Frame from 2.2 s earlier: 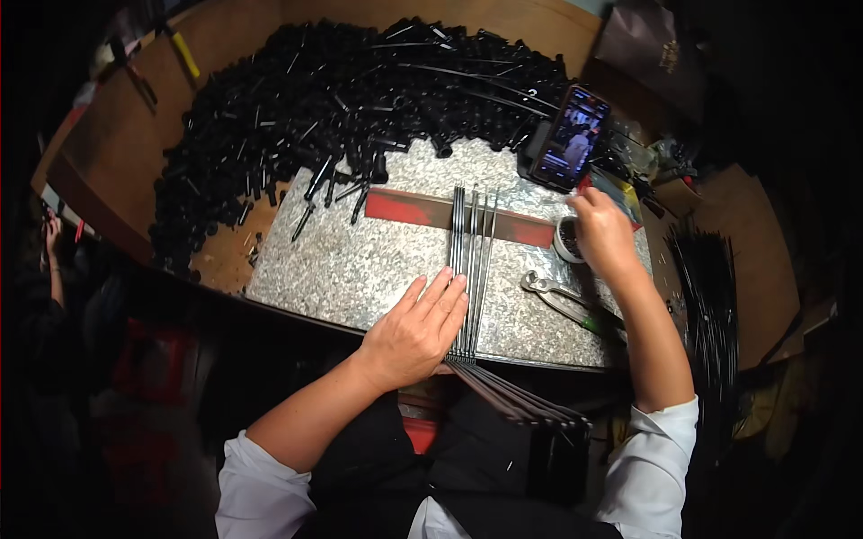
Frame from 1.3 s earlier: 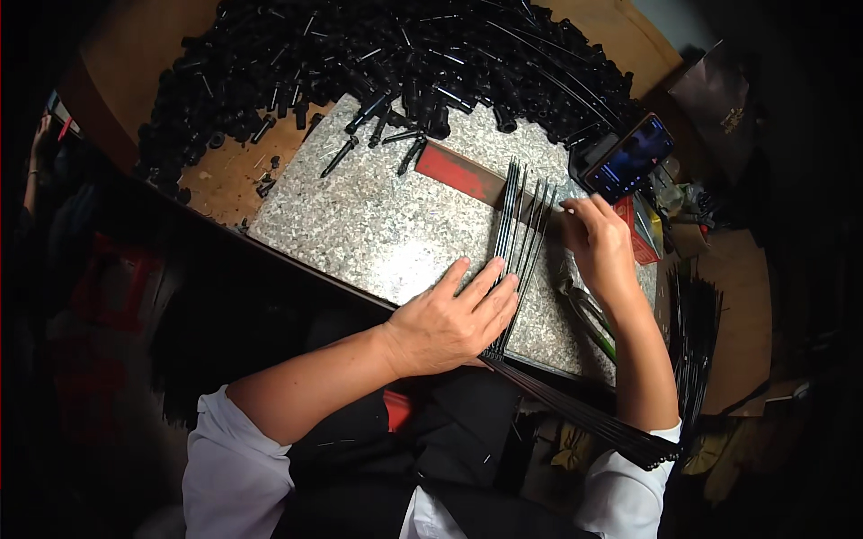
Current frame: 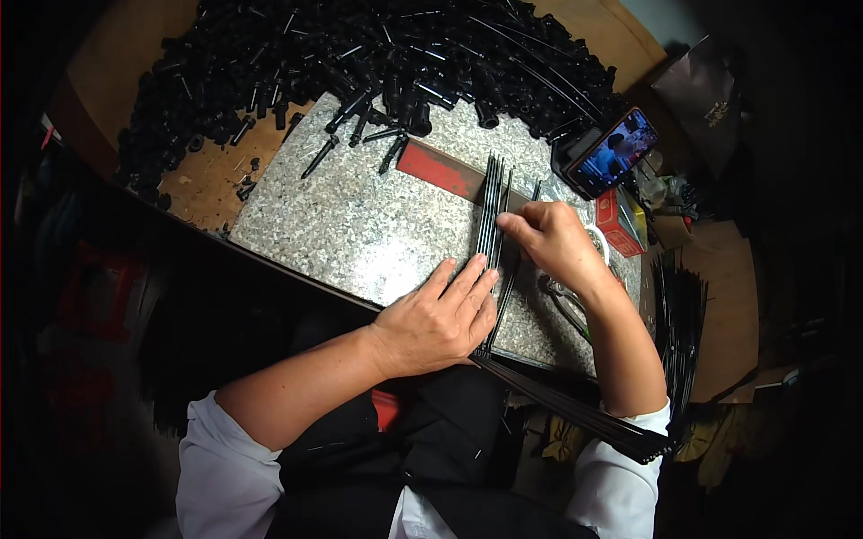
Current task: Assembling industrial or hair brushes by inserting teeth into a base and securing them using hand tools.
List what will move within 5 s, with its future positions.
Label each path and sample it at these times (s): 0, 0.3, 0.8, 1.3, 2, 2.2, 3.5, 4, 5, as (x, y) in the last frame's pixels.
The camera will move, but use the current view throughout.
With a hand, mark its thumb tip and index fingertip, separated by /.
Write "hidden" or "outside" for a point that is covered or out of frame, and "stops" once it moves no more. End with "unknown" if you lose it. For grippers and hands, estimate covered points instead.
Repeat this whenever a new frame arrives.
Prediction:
bundle of black metal ribs: (484, 299) (482, 301) (477, 299) (457, 289) (454, 285) (458, 288) (450, 268) (452, 263) (454, 277)
single black hinged rib: (516, 263) (516, 247) (535, 278) (589, 274) (594, 273) (594, 275) (688, 86) hidden hidden
left hand: (476, 324)/(481, 295) (475, 322)/(478, 296) (470, 323)/(474, 295) (459, 324)/(473, 294) (461, 368)/(482, 292) (467, 382)/(501, 302) (455, 370)/(489, 308) (446, 351)/(472, 298) (461, 353)/(483, 280)
right hand: (506, 215)/(520, 231) (518, 220)/(520, 229) (523, 293)/(516, 296) (577, 266)/(572, 276) (596, 261)/(579, 266) (605, 260)/(588, 265) (684, 85)/(668, 78) (667, 289)/(670, 288) (716, 253)/(704, 255)

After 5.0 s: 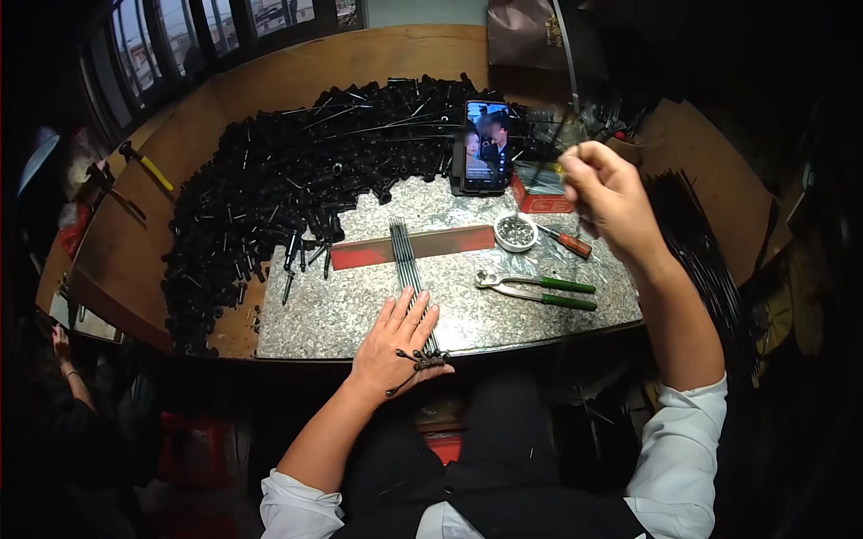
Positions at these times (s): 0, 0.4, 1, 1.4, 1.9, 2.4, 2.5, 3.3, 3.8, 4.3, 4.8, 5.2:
single black hinged rib: (577, 141) (528, 197) (568, 434) (432, 489) (372, 401) (391, 368) (396, 367) (424, 354) hidden hidden hidden hidden
left hand: (449, 369)/(432, 308) (451, 384)/(432, 305) (506, 475)/(466, 445) (419, 441)/(425, 432) (330, 266)/(334, 258) (342, 247)/(377, 208) (336, 264)/(372, 222) (453, 373)/(451, 307) (454, 375)/(446, 305) (442, 374)/(443, 307) (432, 365)/(440, 305) (435, 367)/(441, 305)
right hand: (567, 155)/(562, 166) (519, 147)/(508, 152) (571, 451)/(570, 443) (487, 510)/(475, 500) (395, 425)/(394, 414) (398, 394)/(396, 379) (401, 391)/(400, 376) (468, 405)/(462, 394) (477, 240)/(478, 232) (442, 224)/(446, 223) (454, 223)/(449, 220) (465, 219)/(455, 215)

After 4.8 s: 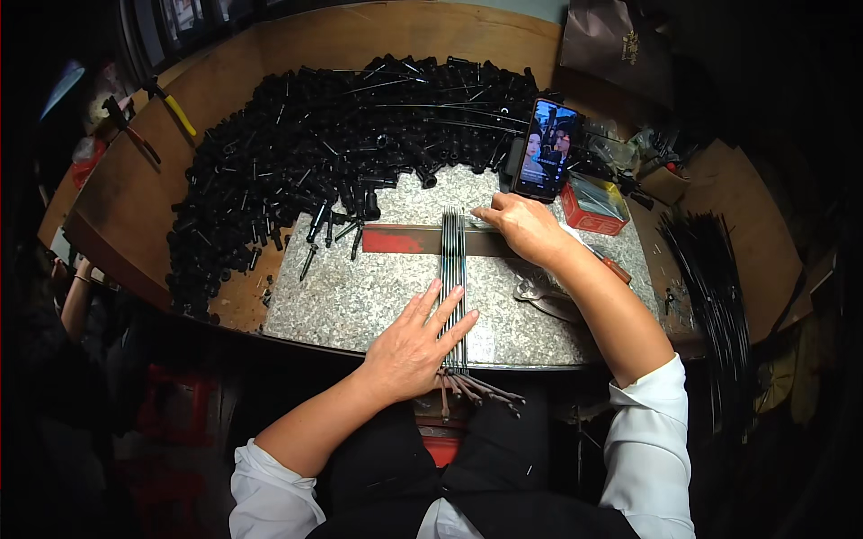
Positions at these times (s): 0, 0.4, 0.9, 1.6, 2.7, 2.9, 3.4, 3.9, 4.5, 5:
left hand: (451, 370)/(473, 311) (454, 373)/(474, 311) (454, 370)/(475, 310) (436, 354)/(465, 307) (451, 368)/(475, 310) (436, 347)/(473, 309) (436, 344)/(473, 309) (444, 367)/(472, 306) (434, 347)/(469, 307) (433, 349)/(469, 307)
right hand: (499, 223)/(493, 218) (510, 222)/(500, 215) (494, 220)/(488, 215) (494, 223)/(482, 213) (578, 185)/(576, 181) (611, 200)/(607, 199) (610, 201)/(605, 198) (510, 223)/(492, 210) (503, 223)/(488, 210) (501, 220)/(494, 213)

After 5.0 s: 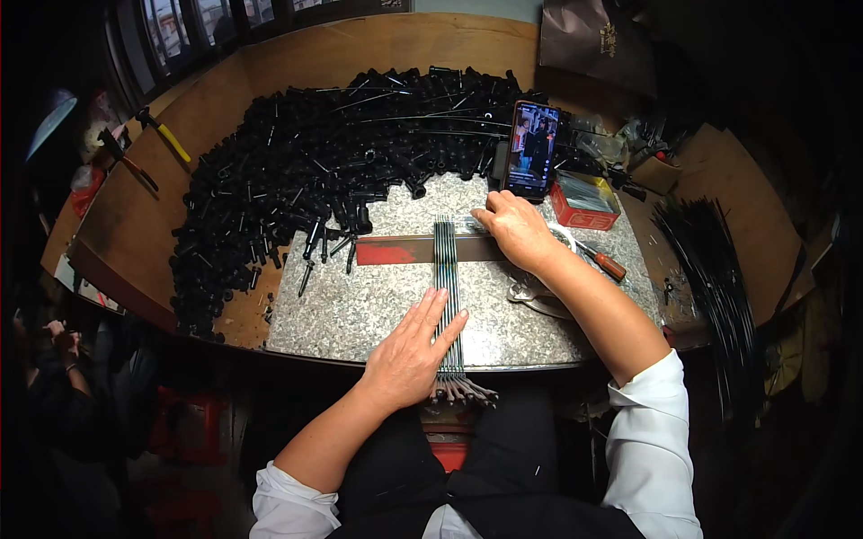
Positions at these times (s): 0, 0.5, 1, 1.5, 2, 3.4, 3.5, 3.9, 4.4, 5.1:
bundle of black metal ribs: (449, 331) (450, 332) (450, 330) hidden hidden (446, 332) (446, 332) (446, 333) (446, 334) (462, 385)
thin silver wire: hidden hidden hidden hidden hidden hidden hidden hidden (575, 239) (522, 362)
right hand: (490, 224)/(483, 218) (491, 225)/(484, 219) (484, 226)/(480, 221) (481, 225)/(476, 218) (479, 225)/(472, 218) (599, 204)/(595, 201) (599, 203)/(595, 202) (600, 198)/(594, 195) (598, 231)/(596, 221) (580, 377)/(559, 365)

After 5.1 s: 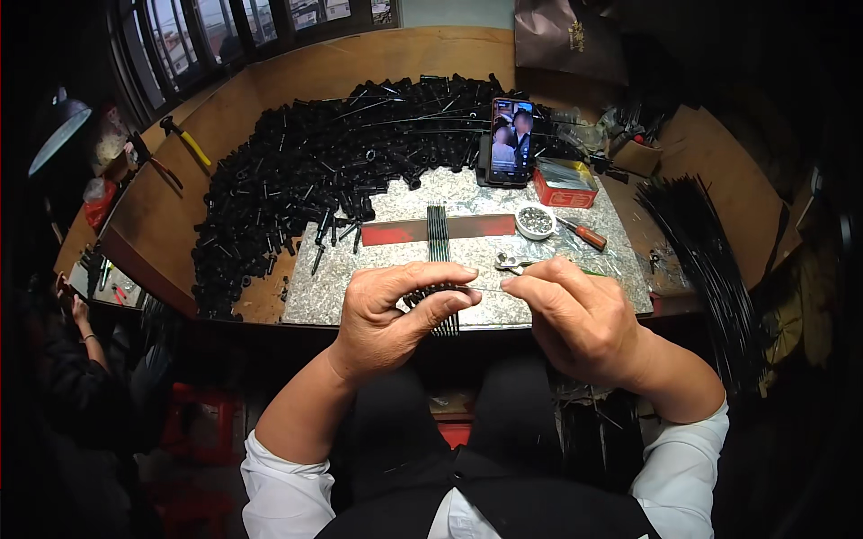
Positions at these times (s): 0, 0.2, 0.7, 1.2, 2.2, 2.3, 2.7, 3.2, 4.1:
bundle of black metal ribs: (442, 303) (440, 305) (438, 303) (436, 308) (441, 309) (435, 310) (451, 308) (464, 278) (520, 276)
thin silver wire: (491, 284) (485, 287) (486, 287) (495, 294) (405, 327) (393, 336) hidden hidden hidden
left hand: (462, 299)/(472, 279) (454, 294)/(464, 278) (461, 296)/(475, 284) (477, 328)/(484, 295) (467, 357)/(466, 327) (459, 356)/(462, 322) (460, 344)/(463, 295) (473, 277)/(469, 276) (421, 347)/(437, 335)
right hand: (547, 302)/(518, 278) (546, 304)/(514, 279) (546, 300)/(511, 275) (548, 298)/(523, 275) (448, 339)/(437, 315) (443, 342)/(433, 321) (444, 256)/(441, 234) outside (515, 253)/(491, 270)

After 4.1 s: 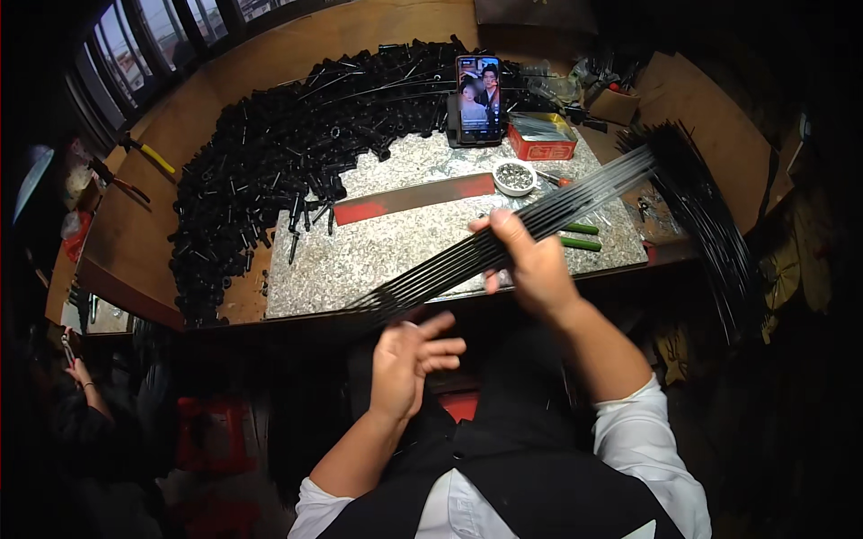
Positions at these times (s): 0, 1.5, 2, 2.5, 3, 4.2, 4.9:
bundle of black metal ribs: (506, 236) (432, 308) (476, 354) (448, 346) (435, 341) (442, 341) (442, 337)
left hand: (410, 324)/(426, 308) (423, 255)/(399, 189) (475, 299)/(491, 262) (393, 287)/(375, 254) (418, 288)/(421, 272) (307, 258)/(303, 249) (368, 259)/(366, 239)
right hand: (497, 212)/(473, 233) (428, 361)/(425, 343) (458, 323)/(437, 317) (440, 318)/(438, 320) (436, 321)/(435, 320) (427, 316)/(427, 326) (433, 314)/(428, 324)

